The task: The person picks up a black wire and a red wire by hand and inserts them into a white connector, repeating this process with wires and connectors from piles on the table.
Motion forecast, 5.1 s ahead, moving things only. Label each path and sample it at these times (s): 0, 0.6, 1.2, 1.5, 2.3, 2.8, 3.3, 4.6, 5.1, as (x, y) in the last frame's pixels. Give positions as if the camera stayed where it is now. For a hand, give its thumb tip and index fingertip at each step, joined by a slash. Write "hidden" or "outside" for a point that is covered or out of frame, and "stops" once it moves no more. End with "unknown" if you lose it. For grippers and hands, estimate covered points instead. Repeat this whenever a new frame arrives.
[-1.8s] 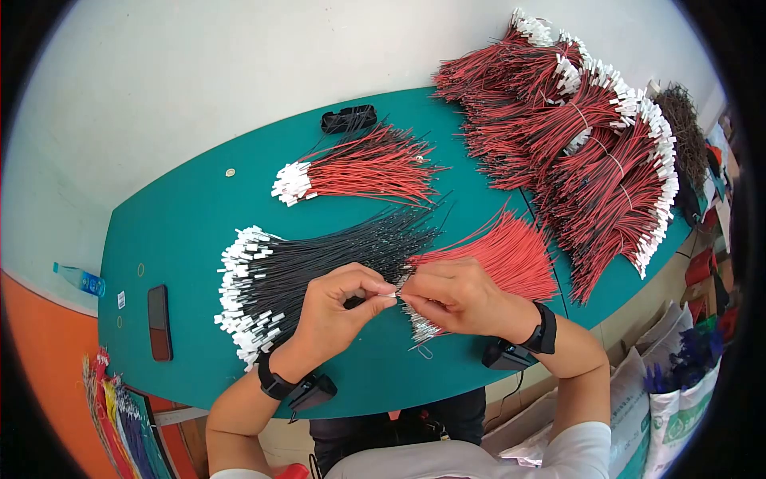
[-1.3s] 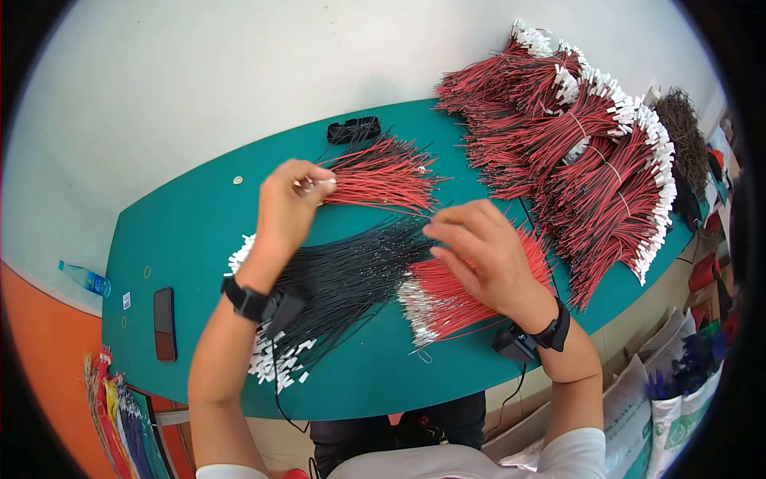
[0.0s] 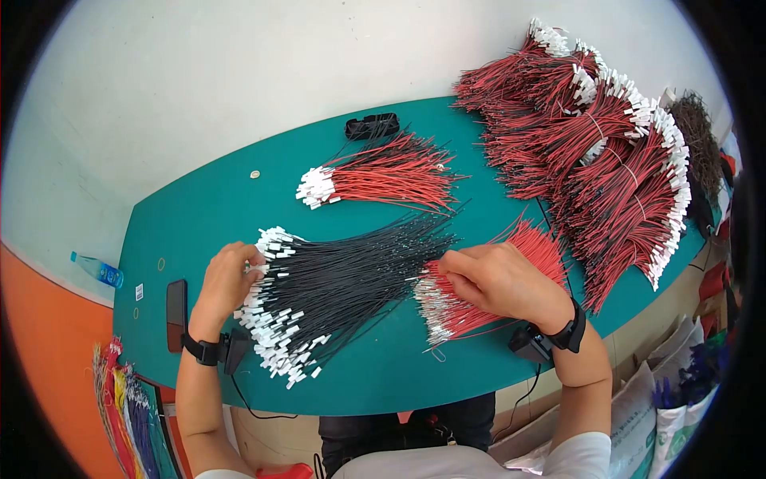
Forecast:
black wire with white connector: (261, 267) (297, 240) (390, 273) (393, 279) (401, 289) (400, 289) (410, 293) hidden hidden
red wire: (436, 273) (427, 279) (428, 278) (425, 279) (425, 289) (421, 290) (433, 276) hidden hidden
left hand: (258, 276)/(256, 265) (278, 239)/(272, 237) (389, 280)/(389, 268) (392, 288)/(392, 274) (398, 297)/(401, 285) (397, 296)/(399, 284) (403, 300)/(406, 290) (265, 271)/(267, 259) (254, 275)/(252, 265)
right hand: (452, 281)/(455, 272) (443, 284)/(447, 276) (444, 286)/(448, 280) (440, 288)/(447, 284) (437, 297)/(439, 291) (433, 292)/(436, 290) (424, 303)/(431, 298) (460, 288)/(464, 282) (454, 282)/(458, 273)

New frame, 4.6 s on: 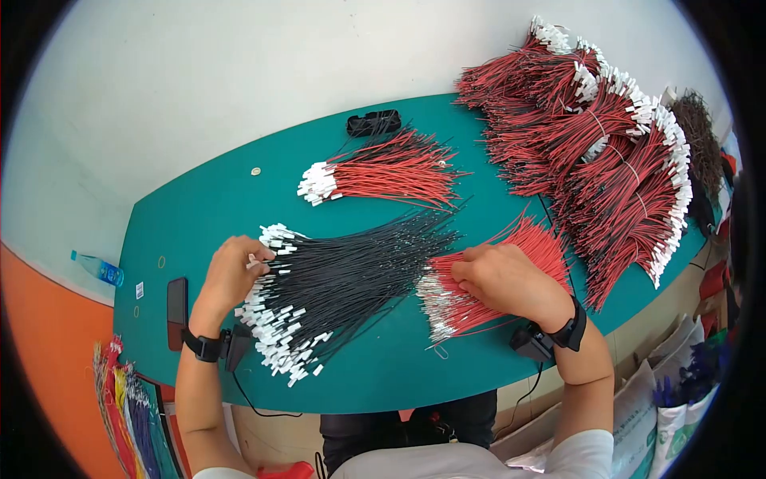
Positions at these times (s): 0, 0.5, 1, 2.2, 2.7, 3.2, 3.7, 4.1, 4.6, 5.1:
black wire with white connector: (261, 262) (258, 267) (276, 240) (393, 271) (395, 273) (403, 279) (412, 283) (414, 274) (312, 186) hidden
red wire: hidden (441, 259) (431, 274) (426, 272) (428, 275) (426, 279) (431, 275) (427, 273) hidden hidden
left hand: (266, 268)/(268, 256) (255, 272)/(253, 262) (266, 243)/(263, 240) (396, 275)/(399, 263) (397, 279)/(398, 268) (402, 286)/(405, 274) (405, 286)/(412, 275) (405, 277)/(406, 267) (304, 201)/(306, 177) (255, 272)/(259, 258)
right hand: (463, 284)/(466, 279) (457, 278)/(461, 270) (447, 282)/(452, 276) (442, 279)/(447, 277) (441, 284)/(449, 283) (439, 288)/(443, 284) (429, 294)/(438, 292) (438, 281)/(445, 277) (461, 279)/(464, 272) (470, 281)/(472, 277)

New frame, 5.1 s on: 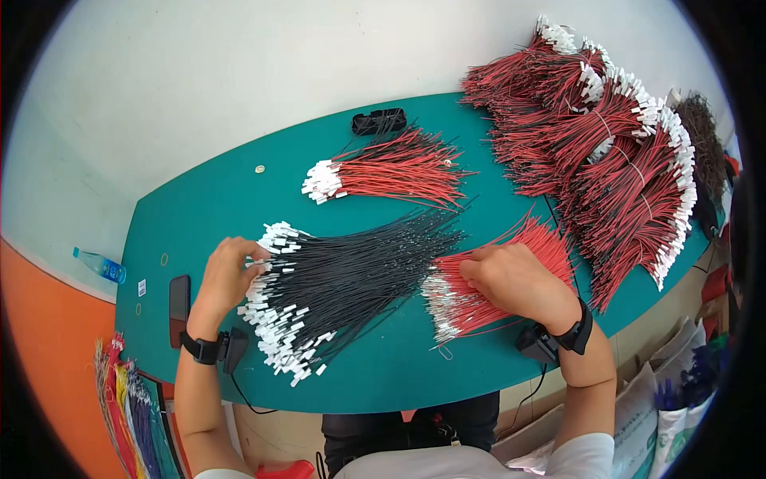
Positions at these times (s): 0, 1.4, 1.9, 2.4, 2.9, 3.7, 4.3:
black wire with white connector: (263, 262) (330, 188) (402, 267) (403, 272) (404, 274) (411, 281) (421, 292)
left hand: (259, 271)/(263, 256) (331, 212)/(314, 198) (406, 277)/(402, 263) (411, 282)/(403, 269) (409, 283)/(403, 269) (412, 289)/(410, 279) (419, 297)/(417, 288)
right hand: (475, 282)/(478, 278) (455, 282)/(456, 274) (447, 282)/(453, 275) (447, 281)/(453, 275) (448, 282)/(452, 275) (445, 291)/(447, 285) (439, 298)/(442, 295)

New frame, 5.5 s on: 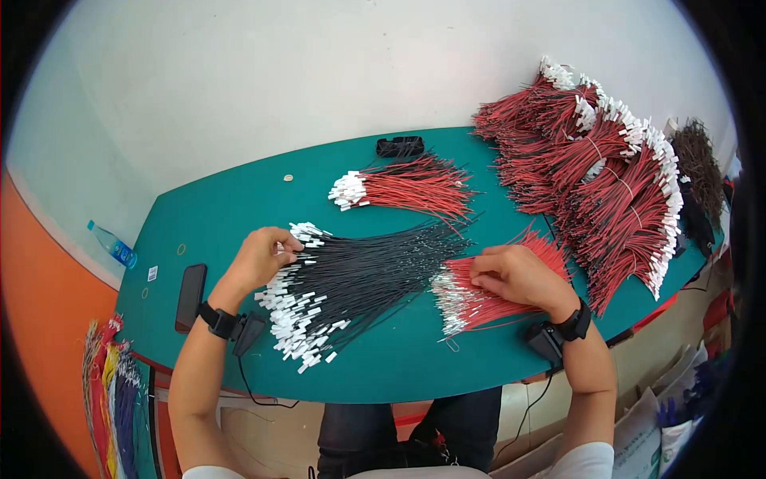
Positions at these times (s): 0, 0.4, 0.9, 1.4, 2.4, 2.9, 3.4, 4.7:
black wire with white connector: (292, 248) (305, 242) (301, 237) (410, 263) (414, 283) (414, 283) hidden (459, 268)
red wire: hidden (471, 270) (463, 266) (449, 276) (439, 283) (438, 285) (438, 285) (433, 290)
left hand: (293, 261)/(297, 249) (303, 249)/(303, 241) (298, 239)/(296, 237) (407, 267)/(410, 256) (414, 291)/(417, 279) (415, 288)/(418, 278) unknown
right hand: (478, 284)/(478, 278) (479, 273)/(478, 267) (469, 268)/(470, 265) (454, 279)/(455, 274) (449, 288)/(449, 284) (448, 290)/(449, 288) (449, 290)/(449, 288) (442, 293)/(446, 300)

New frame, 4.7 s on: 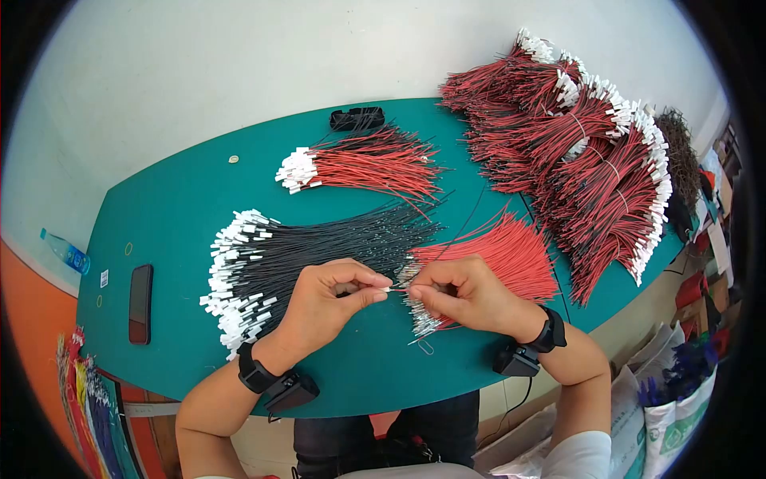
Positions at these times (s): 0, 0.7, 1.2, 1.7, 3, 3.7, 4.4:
black wire with white connector: (431, 261) (429, 251) (380, 257) (291, 168) hidden hidden hidden
red wire: (401, 290) (407, 293) (413, 255) (359, 174) hidden hidden hidden
black wire with white connector: hidden hidden hidden hidden (323, 219) (363, 304) (362, 300)
red wire: hidden hidden hidden hidden (438, 276) (429, 261) (420, 269)
left hand: (379, 297)/(386, 284) (387, 300)/(390, 289) (368, 264)/(366, 255) (287, 176)/(291, 162) (327, 216)/(322, 213) (388, 278)/(391, 263) (382, 258)/(388, 258)
right hand: (412, 294)/(417, 301) (409, 299)/(410, 304) (444, 255)/(447, 249) (451, 278)/(455, 270) (446, 277)/(444, 267) (439, 262)/(442, 255) (434, 278)/(437, 269)

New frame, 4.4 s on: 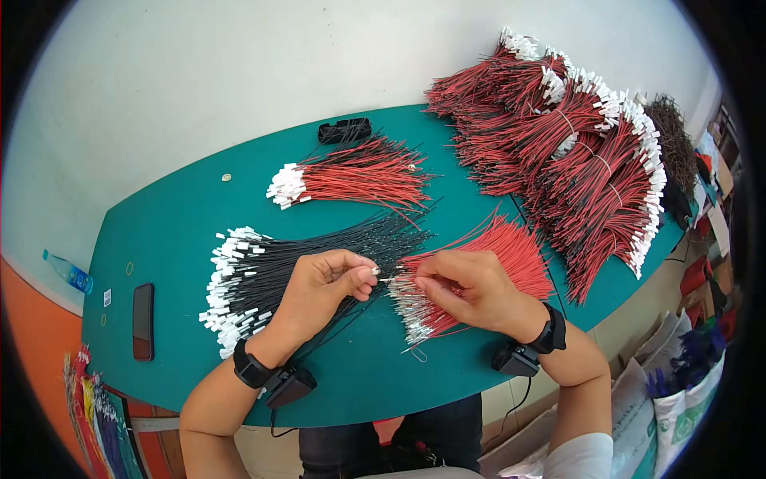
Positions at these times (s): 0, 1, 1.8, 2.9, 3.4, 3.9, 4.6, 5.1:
black wire with white connector: (352, 311) (347, 323) (344, 325) (423, 260) (387, 273) (281, 167) hidden hidden
red wire: (406, 279) (404, 282) (404, 283) (401, 298) (407, 274) (349, 175) hidden hidden
black wire with white connector: hidden hidden hidden hidden hidden hidden (262, 238) (269, 204)
left hand: (368, 270)/(375, 269) (378, 279)/(386, 283) (377, 279)/(385, 285) (392, 297)/(397, 299) (385, 269)/(388, 274) (276, 169)/(274, 168) (251, 240)/(251, 233) (261, 211)/(259, 206)
right hand: (420, 287)/(422, 278) (418, 288)/(420, 280) (418, 286)/(420, 280) (409, 305)/(413, 302) (426, 281)/(427, 275) (433, 275)/(431, 268) (431, 279)/(433, 274) (428, 282)/(421, 275)

